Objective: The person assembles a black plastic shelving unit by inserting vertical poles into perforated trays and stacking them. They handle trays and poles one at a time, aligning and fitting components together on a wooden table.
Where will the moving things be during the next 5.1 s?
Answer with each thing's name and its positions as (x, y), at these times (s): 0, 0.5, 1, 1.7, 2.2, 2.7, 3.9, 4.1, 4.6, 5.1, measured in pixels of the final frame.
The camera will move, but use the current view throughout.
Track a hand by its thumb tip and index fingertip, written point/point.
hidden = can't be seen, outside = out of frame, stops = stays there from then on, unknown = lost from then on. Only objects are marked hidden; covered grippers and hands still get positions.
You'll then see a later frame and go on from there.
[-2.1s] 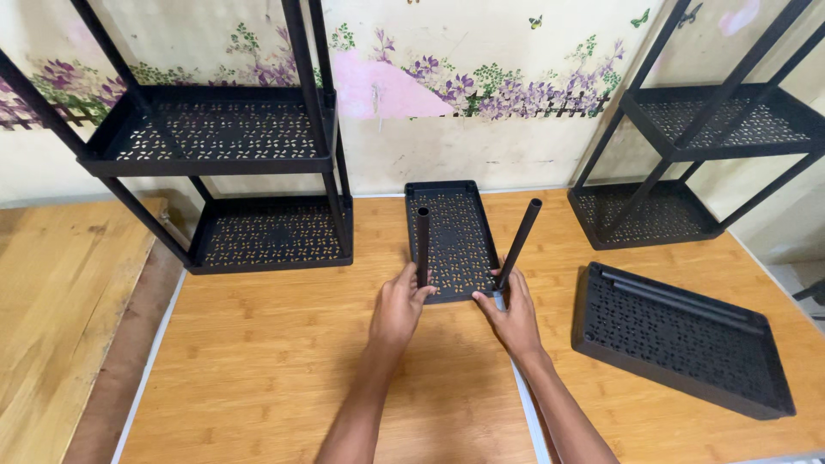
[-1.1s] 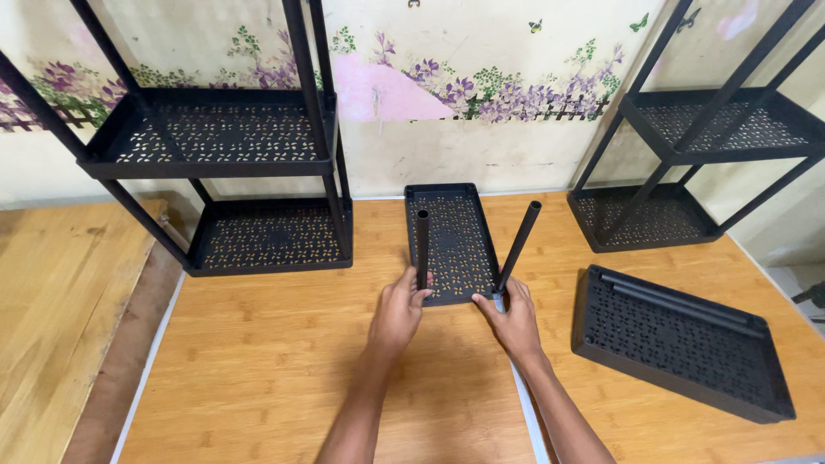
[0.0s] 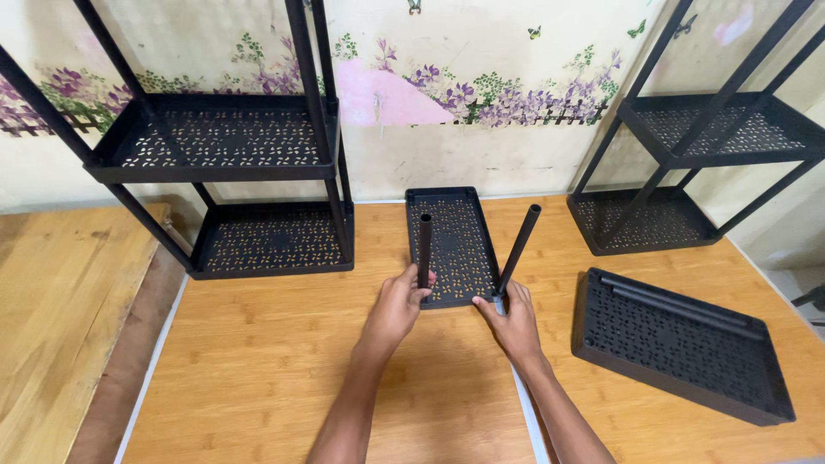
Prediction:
black plastic pole: (424, 254) (425, 253) (423, 253) (425, 254) (423, 255) (422, 257) (424, 253) (417, 256) (415, 251) (444, 203)
left hand: (423, 288)/(429, 273) (427, 286)/(431, 274) (424, 289)/(433, 263) (423, 286)/(432, 268) (428, 290)/(434, 268) (433, 286)/(428, 266) (429, 287)/(426, 279) (433, 291)/(417, 285) (429, 289)/(417, 277) (423, 255)/(419, 234)
right hand: (475, 299)/(496, 279) (475, 299)/(496, 277) (475, 298)/(495, 276) (475, 298)/(495, 277) (474, 297)/(497, 274) (474, 296)/(495, 274) (475, 298)/(497, 275) (474, 299)/(496, 278) (473, 299)/(497, 276) (513, 273)/(521, 258)

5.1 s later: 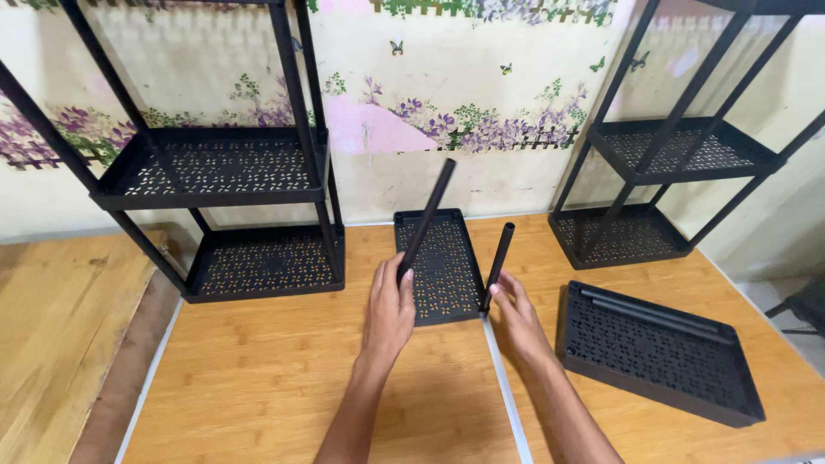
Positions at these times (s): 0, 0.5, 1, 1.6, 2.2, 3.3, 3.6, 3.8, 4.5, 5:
black perforated plastic tray: (440, 266) (440, 266) (440, 266) (440, 266) (440, 266) (440, 266) (423, 278) (420, 279) (443, 275) (474, 269)
black plastic pole: (425, 222) (555, 212) (641, 243) (677, 335) (681, 335) (662, 331) stops
black plastic pole: (496, 267) (496, 267) (496, 267) (496, 267) (496, 267) (496, 267) (474, 277) (466, 282) (441, 287) (429, 266)
left hand: (407, 271)/(403, 251) (492, 254)/(498, 227) (588, 264)/(590, 243) (638, 327)/(638, 315) (639, 328)/(638, 318) (552, 300)/(572, 276) (496, 271)/(471, 236) (479, 270)/(471, 269) (446, 268)/(446, 278) (425, 259)/(430, 244)
right hand: (493, 286)/(501, 273) (648, 212)/(641, 182) (727, 240)/(727, 221) (734, 357)/(743, 350) (724, 366)/(732, 351) (532, 305)/(525, 283) (482, 314)/(474, 294) (468, 315)/(458, 292) (453, 329)/(455, 317) (447, 311)/(446, 299)

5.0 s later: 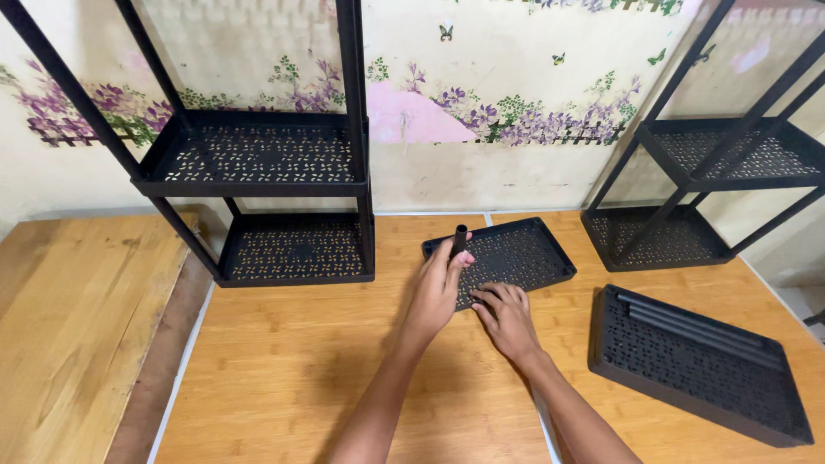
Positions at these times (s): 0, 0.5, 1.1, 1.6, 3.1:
black plastic pole: (456, 259) (445, 253) (443, 253) (442, 255) (440, 248)
left hand: (460, 255)/(465, 239) (447, 270)/(449, 255) (451, 268)/(447, 262) (442, 272)/(445, 261) (448, 264)/(445, 256)

